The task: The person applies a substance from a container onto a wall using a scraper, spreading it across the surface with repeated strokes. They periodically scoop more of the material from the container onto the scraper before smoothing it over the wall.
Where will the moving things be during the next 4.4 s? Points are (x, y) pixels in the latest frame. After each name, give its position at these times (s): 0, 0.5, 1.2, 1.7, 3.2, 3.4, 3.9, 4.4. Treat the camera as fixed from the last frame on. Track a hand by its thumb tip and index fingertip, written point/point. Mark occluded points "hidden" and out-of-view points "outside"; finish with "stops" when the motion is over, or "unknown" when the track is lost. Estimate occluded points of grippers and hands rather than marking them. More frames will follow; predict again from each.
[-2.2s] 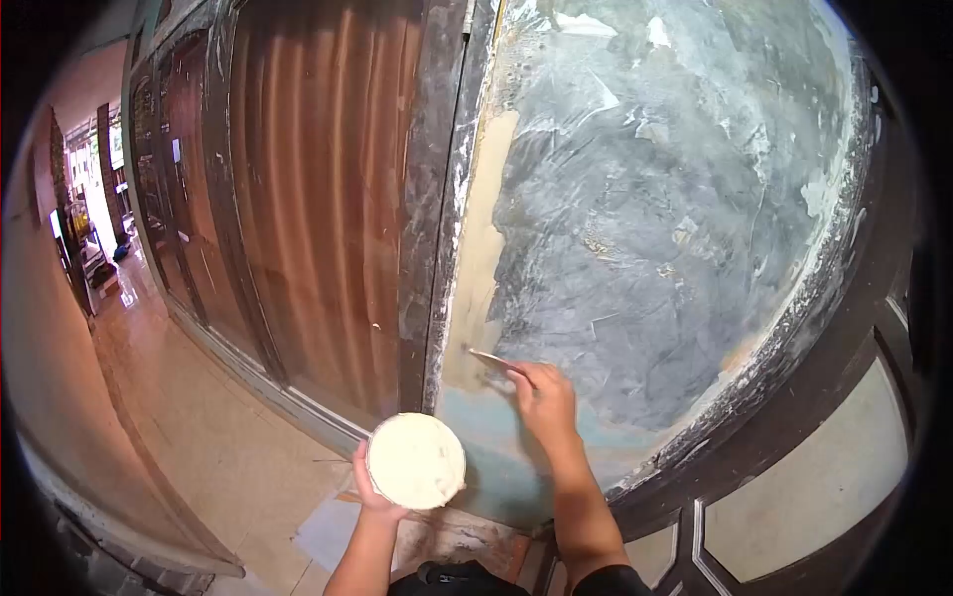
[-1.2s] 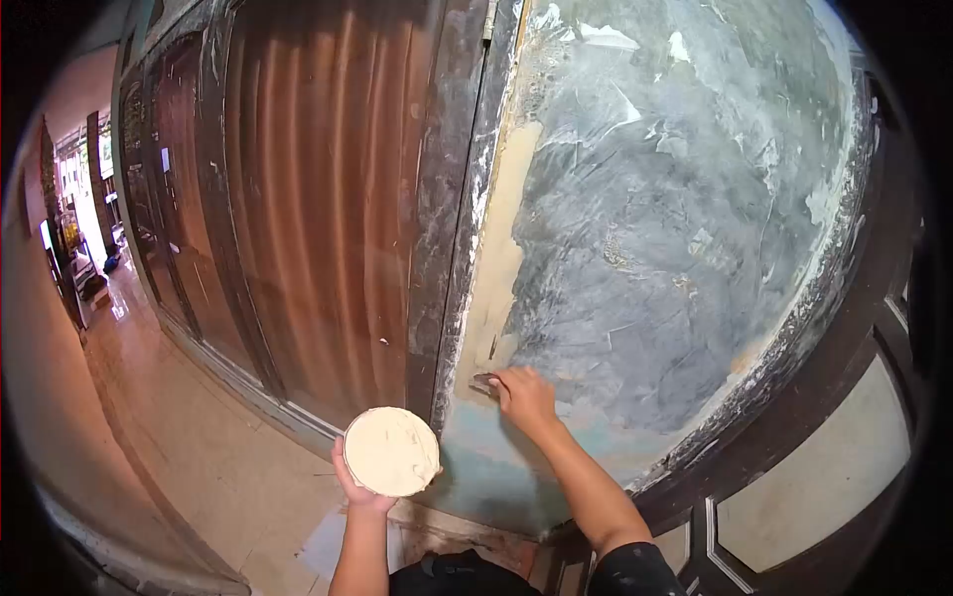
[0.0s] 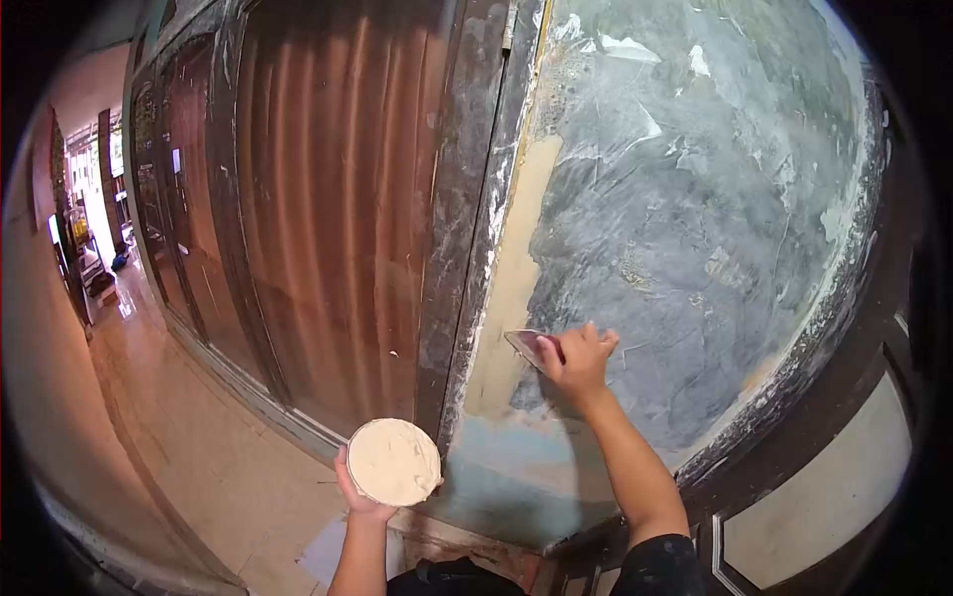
red flat scraper: (532, 347) (533, 342) (483, 419) (477, 417) (533, 313) (484, 407) (485, 403) (515, 351)
right hand: (538, 341)/(552, 349) (537, 342)/(552, 352) (486, 410)/(500, 412) (479, 416)/(493, 417) (548, 300)/(560, 312) (481, 399)/(498, 402) (484, 402)/(501, 401) (523, 343)/(538, 351)

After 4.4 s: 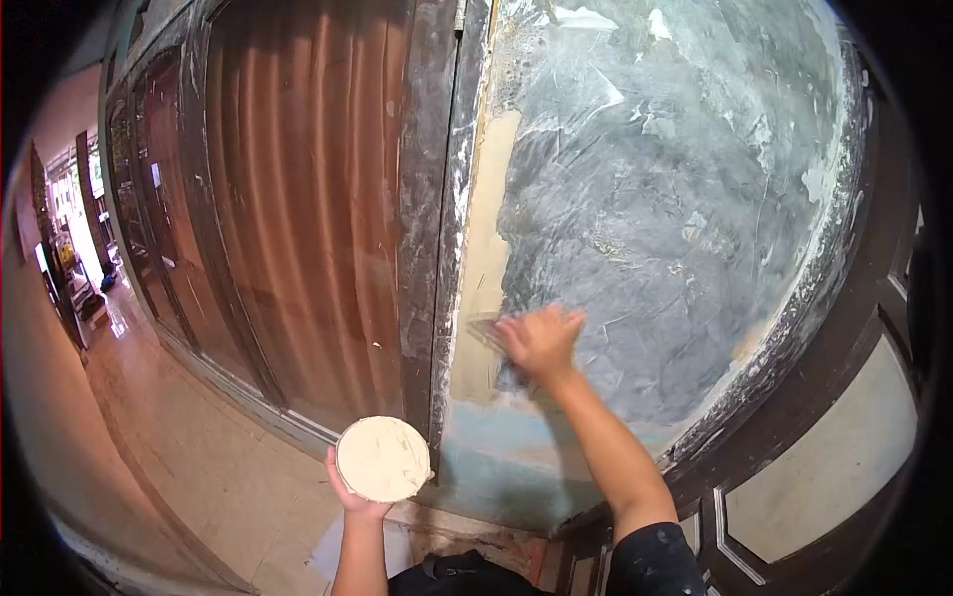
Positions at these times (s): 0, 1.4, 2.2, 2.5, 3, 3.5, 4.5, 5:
red flat scraper: (493, 332) (497, 341) (495, 388) (489, 334) (481, 322) (483, 335) (486, 330) (540, 251)
left hand: (325, 449)/(368, 424) (324, 453)/(363, 426) (337, 455)/(383, 429) (340, 449)/(383, 425) (336, 448)/(383, 421) (331, 448)/(374, 424) (332, 461)/(368, 433) (341, 461)/(383, 437)
right hand: (500, 324)/(516, 331) (498, 340)/(518, 343) (496, 384)/(515, 387) (493, 332)/(512, 334) (480, 322)/(499, 322) (480, 333)/(500, 334) (483, 325)/(504, 327) (557, 234)/(573, 241)

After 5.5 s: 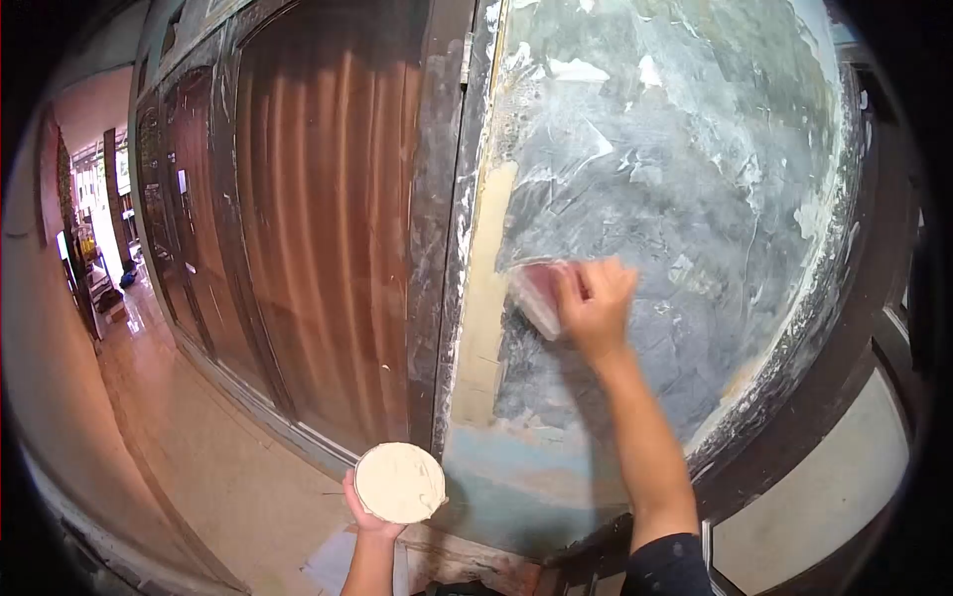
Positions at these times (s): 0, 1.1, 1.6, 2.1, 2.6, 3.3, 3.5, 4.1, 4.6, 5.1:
round tub of cream putty: (399, 483) (468, 449) (483, 421) (512, 421) (520, 415) (514, 426) (512, 431) (497, 444) (474, 468) (404, 480)
red flat scraper: (539, 292) (558, 441) (564, 432) (581, 431) (601, 407) (589, 414) (584, 415) (559, 412) (530, 397) (514, 419)
left hand: (344, 472)/(384, 450) (414, 425)/(473, 410) (434, 391)/(488, 384) (460, 390)/(516, 382) (469, 380)/(533, 373) (460, 391)/(523, 383) (457, 397)/(520, 389) (435, 415)/(493, 401) (416, 446)/(470, 429) (346, 467)/(392, 443)
right hand: (555, 271)/(570, 278) (581, 451)/(578, 441) (579, 458)/(561, 445) (596, 456)/(580, 442) (626, 433)/(604, 422) (612, 438)/(595, 430) (608, 436)/(592, 426) (581, 429)/(568, 415) (561, 404)/(551, 400) (512, 418)/(526, 408)

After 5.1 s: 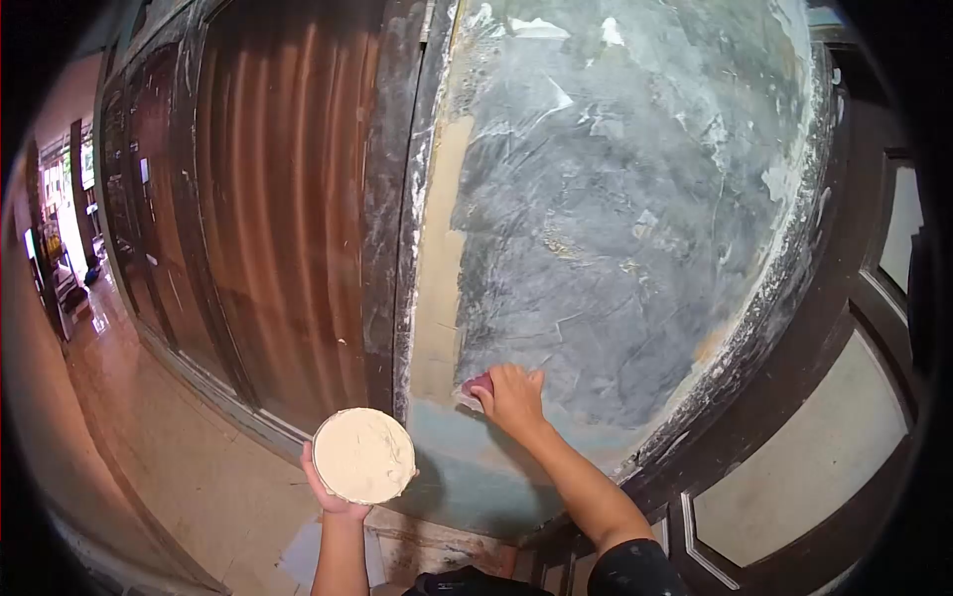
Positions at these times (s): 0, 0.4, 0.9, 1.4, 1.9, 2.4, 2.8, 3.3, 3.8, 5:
round tub of cream putty: (363, 456) (356, 458) (363, 455) (359, 457) (364, 457) (370, 460) (373, 458) (395, 432) (411, 426) (419, 433)
red flat scraper: (476, 389) (456, 408) (463, 389) (450, 409) (464, 389) (469, 381) (448, 417) (489, 402) (491, 415) (512, 404)
left hand: (302, 444)/(349, 417) (294, 450)/(344, 419) (299, 444)/(349, 415) (300, 449)/(346, 421) (307, 445)/(353, 418) (310, 447)/(356, 421) (312, 444)/(360, 418) (330, 411)/(387, 390) (349, 402)/(404, 385) (355, 418)/(416, 391)
right hand: (475, 388)/(488, 377) (456, 406)/(465, 406) (466, 392)/(473, 393) (456, 407)/(465, 409) (460, 396)/(468, 396) (467, 384)/(479, 383) (458, 421)/(465, 417) (512, 437)/(494, 424) (512, 456)/(498, 443) (532, 429)/(519, 414)

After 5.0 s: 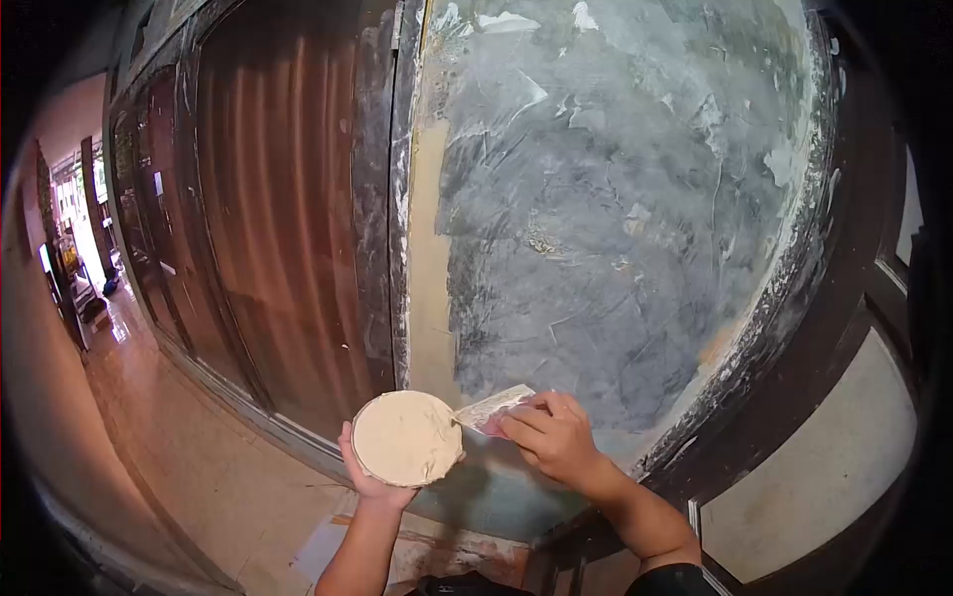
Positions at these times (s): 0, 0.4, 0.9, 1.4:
round tub of cream putty: (407, 438) (410, 450) (369, 443) (330, 435)
red flat scraper: (496, 411) (474, 375) (475, 360) (469, 375)
right hand: (517, 437)/(501, 421) (494, 381)/(494, 369) (480, 352)/(487, 347) (471, 376)/(479, 372)

